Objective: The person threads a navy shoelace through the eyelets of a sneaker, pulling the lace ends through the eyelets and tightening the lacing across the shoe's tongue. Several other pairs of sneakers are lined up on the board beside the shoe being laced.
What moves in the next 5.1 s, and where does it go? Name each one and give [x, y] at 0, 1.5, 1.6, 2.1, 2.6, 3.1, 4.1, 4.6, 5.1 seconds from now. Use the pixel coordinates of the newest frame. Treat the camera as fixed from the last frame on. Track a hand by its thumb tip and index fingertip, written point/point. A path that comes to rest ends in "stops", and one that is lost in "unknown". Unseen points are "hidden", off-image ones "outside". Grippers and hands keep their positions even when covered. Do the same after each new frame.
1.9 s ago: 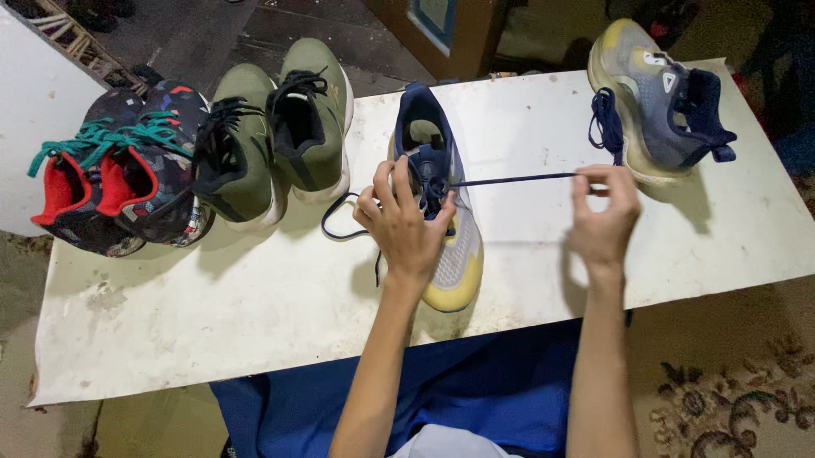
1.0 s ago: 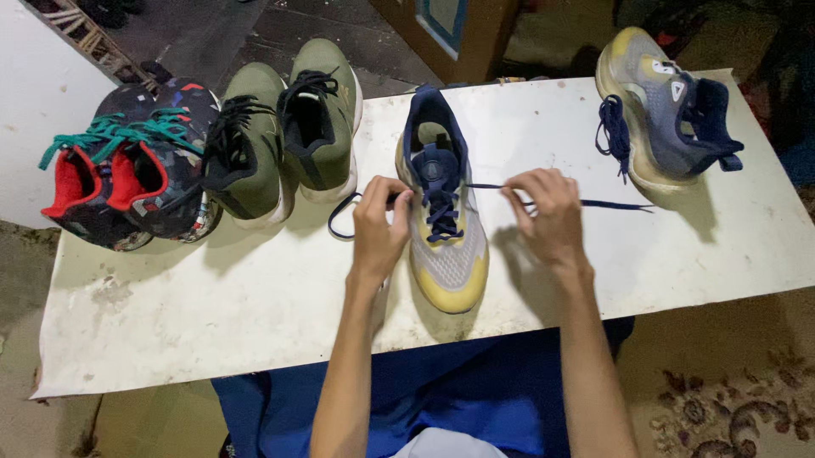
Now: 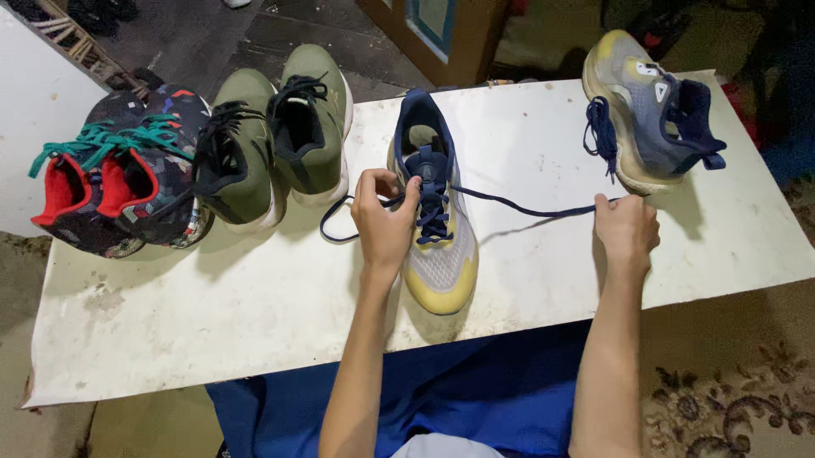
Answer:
grey, navy and yellow sneaker: [434, 206] [435, 208] [436, 208] [438, 209] [439, 211] [440, 211] [439, 220] stops
navy shoelace: [434, 205] [435, 209] [436, 209] [437, 210] [439, 215] [440, 215] [441, 229] stops
left hand: [415, 179]/[395, 182] [400, 185]/[400, 187] [399, 187]/[400, 188] [403, 192]/[403, 188] [405, 191]/[404, 188] [406, 193]/[407, 190] [409, 189]/[406, 183] [409, 189]/[406, 184] [403, 192]/[404, 183]
right hand: [596, 198]/[608, 212] [537, 192]/[535, 187] [509, 189]/[507, 183] [445, 170]/[444, 156] [444, 204]/[449, 176] [436, 164]/[445, 166] [417, 182]/[415, 167] [419, 184]/[414, 167] [411, 182]/[414, 178]

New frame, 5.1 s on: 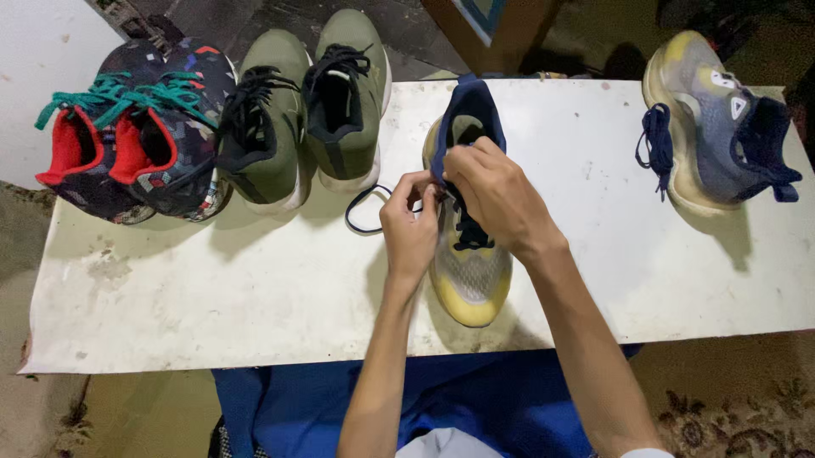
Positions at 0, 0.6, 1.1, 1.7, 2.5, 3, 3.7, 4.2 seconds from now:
grey, navy and yellow sneaker: [467, 221] [466, 212] [464, 206] [466, 205] [467, 204] [469, 206] [474, 221] [476, 218]
navy shoelace: [470, 230] [427, 173] [388, 181] [397, 190] [448, 194] [467, 212] [398, 187] [402, 188]
left hand: [432, 184]/[435, 174] [357, 155]/[362, 160] [151, 218]/[151, 228] [339, 231]/[340, 214] [400, 246]/[400, 241] [474, 165]/[470, 157] [485, 182]/[482, 172] [485, 174]/[482, 169]
right hand: [446, 175]/[449, 171] [450, 196]/[465, 157] [450, 195]/[465, 157] [469, 197]/[480, 170] [518, 175]/[508, 148] [501, 171]/[499, 158] [505, 173]/[535, 164] [505, 172]/[508, 153]

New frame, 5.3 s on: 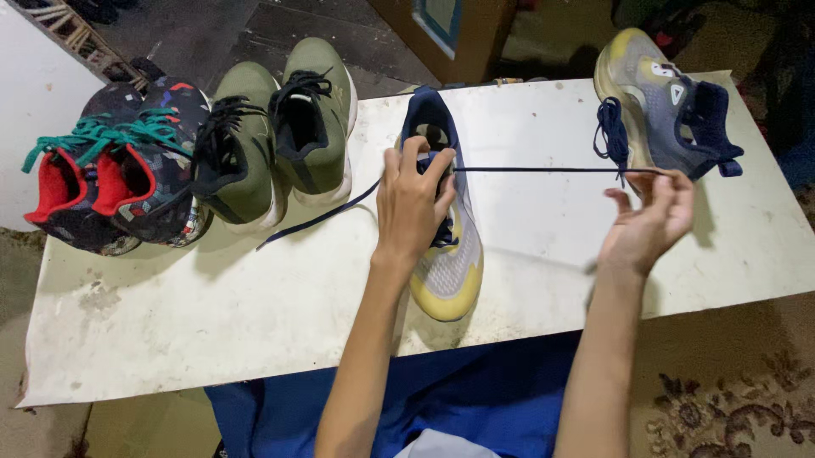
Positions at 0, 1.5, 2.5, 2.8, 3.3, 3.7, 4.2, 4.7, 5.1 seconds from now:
navy shoelace: [490, 169] [437, 203] [438, 209] [438, 199] [443, 191] [444, 174] [438, 181] stops
left hand: [450, 183]/[451, 155] [410, 188]/[394, 182] [446, 150]/[443, 129] [426, 149]/[424, 137] [432, 169]/[434, 175] [453, 170]/[444, 165] [417, 157]/[413, 156] [334, 170]/[337, 185] [336, 190]/[340, 195]
right hand: [665, 179]/[656, 173] [529, 177]/[539, 166] [440, 116]/[439, 113] [440, 134]/[447, 133] [456, 133]/[456, 161] [454, 135]/[453, 161] [466, 165]/[482, 159] [556, 149]/[561, 154] [552, 168]/[555, 173]

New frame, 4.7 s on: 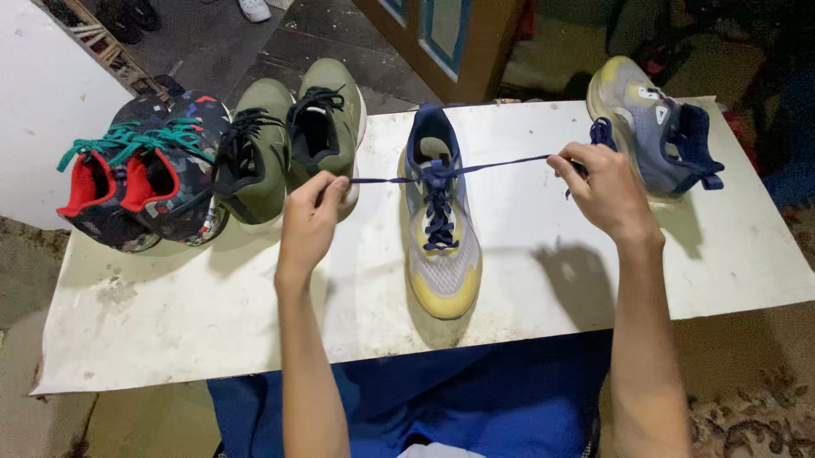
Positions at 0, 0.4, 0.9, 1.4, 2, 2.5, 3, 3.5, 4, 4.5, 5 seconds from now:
grey, navy and yellow sneaker: [439, 214] [439, 214] [439, 214] [439, 214] [439, 214] [439, 214] [439, 214] [439, 214] [439, 214] [439, 203] [471, 183]
navy shoelace: [438, 193] [438, 194] [439, 197] [438, 199] [440, 202] [441, 201] [438, 199] [440, 195] [440, 194] [405, 108] [405, 108]
left hand: [342, 179]/[345, 193] [343, 198]/[346, 204] [401, 224]/[400, 219] [371, 164]/[375, 161] [427, 152]/[422, 155] [431, 179]/[421, 154] [418, 177]/[421, 164] [442, 198]/[420, 206] [409, 214]/[407, 220] [479, 292]/[420, 222] [424, 226]/[392, 193]
right hand: [552, 164]/[557, 169] [548, 182]/[552, 188] [474, 204]/[474, 194] [500, 240]/[496, 231] [440, 177]/[434, 162] [437, 161]/[445, 139] [442, 168]/[441, 167] [442, 165]/[436, 175] [472, 148]/[471, 153] [426, 131]/[419, 114] [541, 199]/[558, 173]

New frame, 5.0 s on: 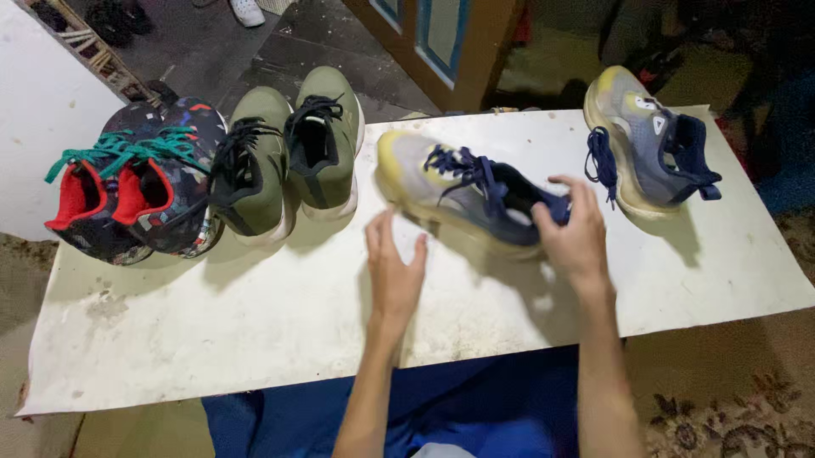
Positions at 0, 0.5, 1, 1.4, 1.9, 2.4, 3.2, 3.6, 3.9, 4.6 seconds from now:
grey, navy and yellow sneaker: [471, 193] [458, 167] [406, 141] stops
grey, navy and yellow sneaker: [647, 141] [647, 141] [647, 141] [630, 134] [638, 133] [636, 126] [539, 202] [517, 188] [508, 189] [504, 187]
left hand: [423, 235]/[390, 202] [463, 246]/[444, 194] [415, 209]/[373, 174] [412, 238]/[381, 214] [406, 236]/[380, 217] [466, 210]/[450, 181] [498, 263]/[479, 203] [513, 283]/[500, 235] [523, 276]/[502, 232] [509, 276]/[490, 236]
right hand: [540, 208]/[556, 182] [461, 214]/[488, 183] [420, 179]/[435, 155] [617, 133]/[658, 118] [644, 126]/[664, 114] [670, 144]/[694, 153] [553, 192]/[554, 177] [534, 179]/[535, 174] [529, 177]/[520, 163] [605, 213]/[605, 208]

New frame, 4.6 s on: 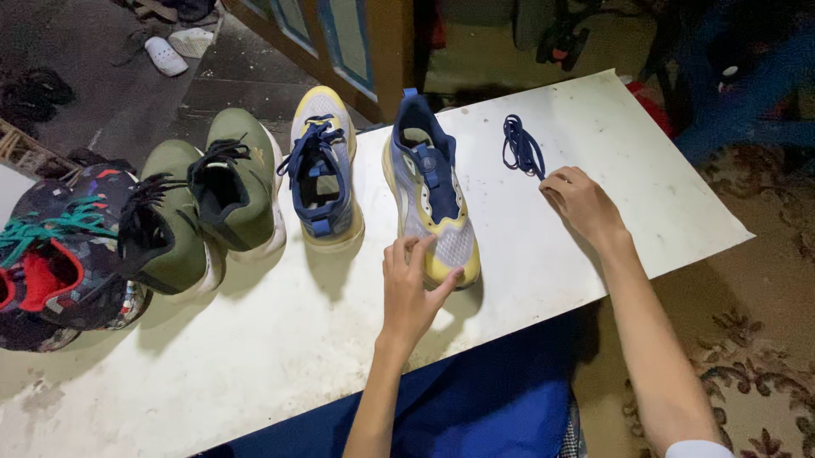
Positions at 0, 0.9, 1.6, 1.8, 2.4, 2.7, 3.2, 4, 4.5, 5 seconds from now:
navy shoelace: [522, 146] [516, 174] [516, 170] [517, 169] [518, 180] [518, 175] stops
left hand: [459, 273]/[433, 238] [475, 278]/[481, 256] [436, 272]/[437, 269] [421, 268]/[422, 267] [414, 239]/[410, 245] [438, 222]/[433, 213] [458, 222]/[457, 210] [454, 215]/[451, 207] [436, 202]/[437, 194] [421, 226]/[415, 220]
right hand: [545, 191]/[544, 186] [478, 273]/[477, 261] [557, 176]/[543, 167] [557, 181]/[556, 177] [501, 232]/[501, 225] [476, 221]/[481, 215] [470, 221]/[478, 215] [463, 223]/[457, 190] [457, 219]/[464, 202] [434, 213]/[440, 202]

